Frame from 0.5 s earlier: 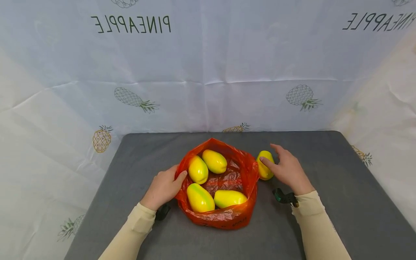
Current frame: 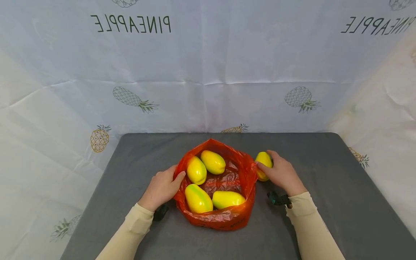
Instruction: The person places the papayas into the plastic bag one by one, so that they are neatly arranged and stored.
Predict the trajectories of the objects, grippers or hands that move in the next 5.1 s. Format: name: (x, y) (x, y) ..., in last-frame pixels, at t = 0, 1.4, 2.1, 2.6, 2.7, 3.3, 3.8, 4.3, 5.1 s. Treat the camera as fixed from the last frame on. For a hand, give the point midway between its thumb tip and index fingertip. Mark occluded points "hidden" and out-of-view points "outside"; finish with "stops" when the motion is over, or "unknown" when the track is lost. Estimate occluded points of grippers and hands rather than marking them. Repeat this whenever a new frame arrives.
yellow papaya: (263, 166) (266, 165) (267, 165) (268, 164) (268, 164) (269, 164) (269, 164) (270, 162) (261, 158)
right hand: (264, 159) (264, 157) (266, 157) (268, 157) (268, 157) (269, 156) (269, 156) (269, 154) (257, 151)

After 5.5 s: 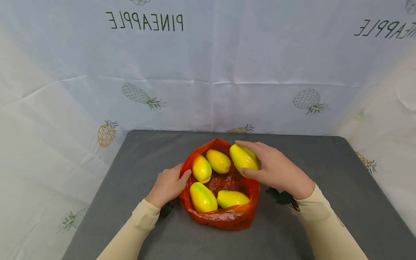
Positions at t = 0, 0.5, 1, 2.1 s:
yellow papaya: (245, 160) (227, 178) (228, 180) (229, 180)
right hand: (239, 158) (223, 179) (224, 183) (227, 183)

